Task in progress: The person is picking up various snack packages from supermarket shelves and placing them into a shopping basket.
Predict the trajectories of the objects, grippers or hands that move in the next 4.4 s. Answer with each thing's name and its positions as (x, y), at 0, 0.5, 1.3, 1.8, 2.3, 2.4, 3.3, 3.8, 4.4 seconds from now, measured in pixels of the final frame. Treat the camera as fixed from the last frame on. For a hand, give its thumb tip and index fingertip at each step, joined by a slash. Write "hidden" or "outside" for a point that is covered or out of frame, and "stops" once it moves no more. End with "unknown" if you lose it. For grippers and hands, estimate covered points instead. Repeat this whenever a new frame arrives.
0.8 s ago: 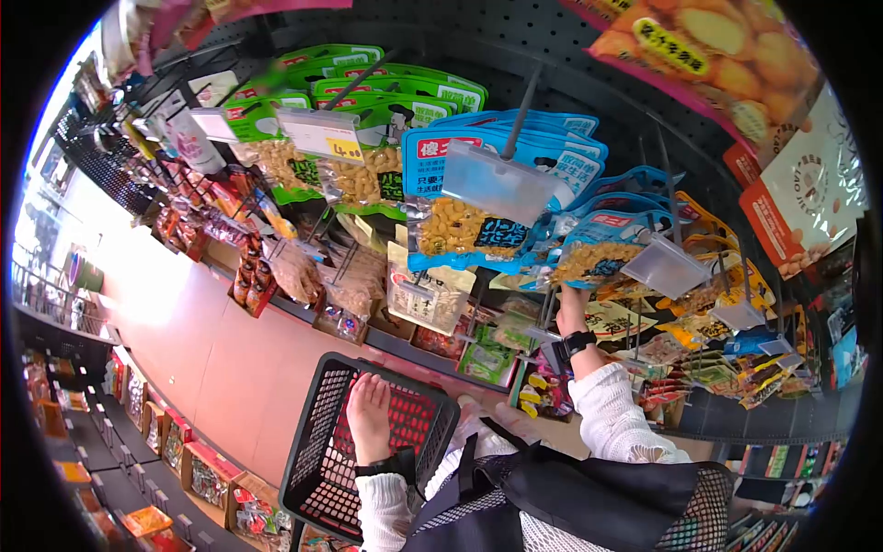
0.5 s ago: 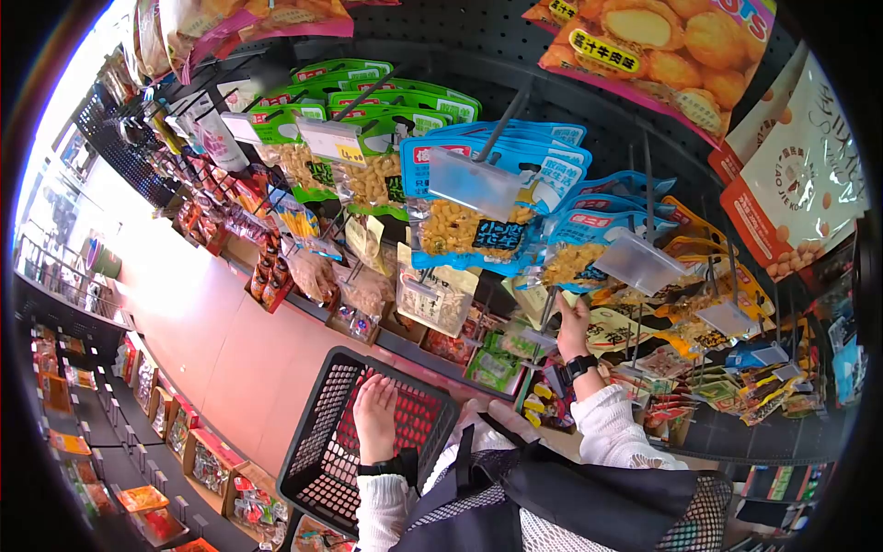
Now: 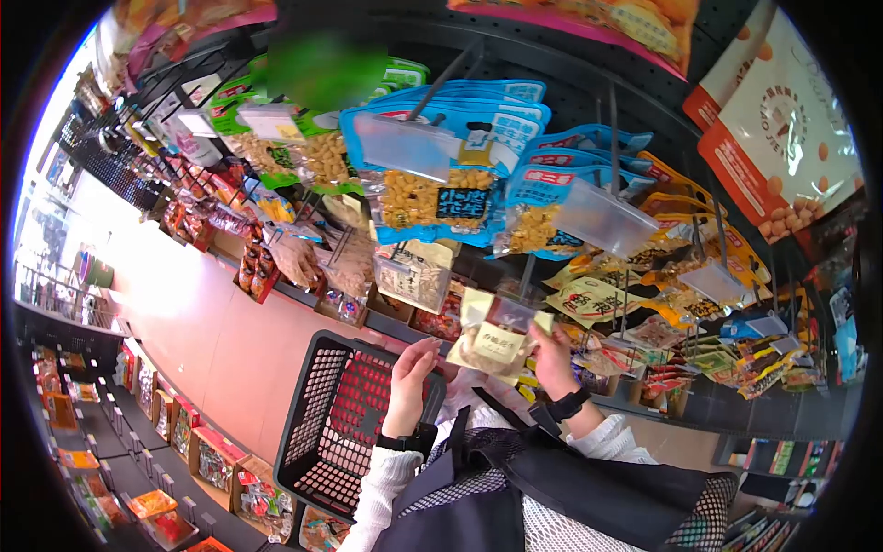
cream and brown snack packet: (494, 335) (447, 371) (322, 281) (316, 261) (312, 240) (315, 237) (335, 223) stops
left hand: (428, 352)/(433, 339) (423, 362)/(408, 338) (291, 263)/(297, 262) (292, 240)/(297, 236) (289, 218)/(294, 216) (292, 217)/(298, 214) (329, 432)/(306, 420) (351, 509)/(325, 515) (368, 504)/(344, 511)
right hand: (532, 323)/(532, 317) (472, 357)/(467, 351) (322, 256)/(326, 255) (320, 244)/(324, 244) (321, 220)/(324, 226) (323, 215)/(327, 221) (410, 362)/(409, 350) (425, 374)/(425, 364) (429, 372)/(421, 362)

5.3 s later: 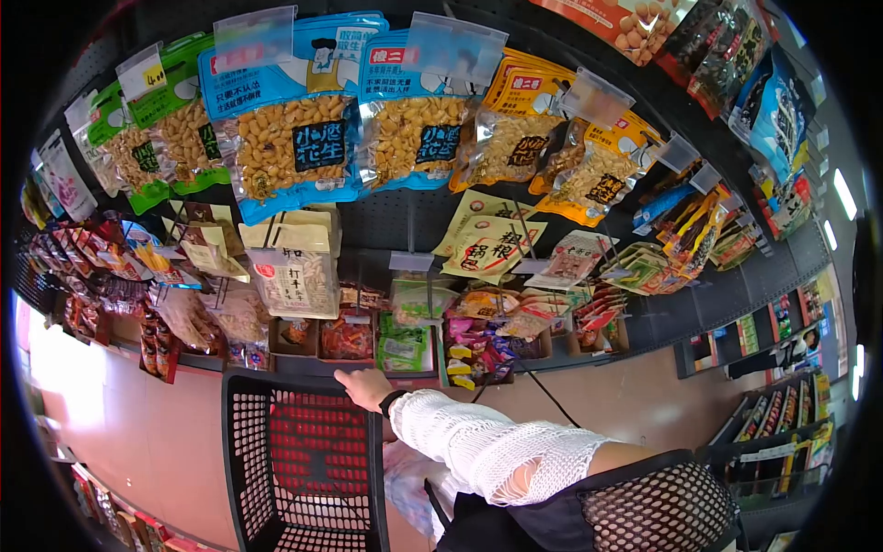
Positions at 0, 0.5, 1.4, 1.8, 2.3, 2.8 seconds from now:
black plastic shopping basket: (304, 469) (308, 470) hidden hidden outside outside

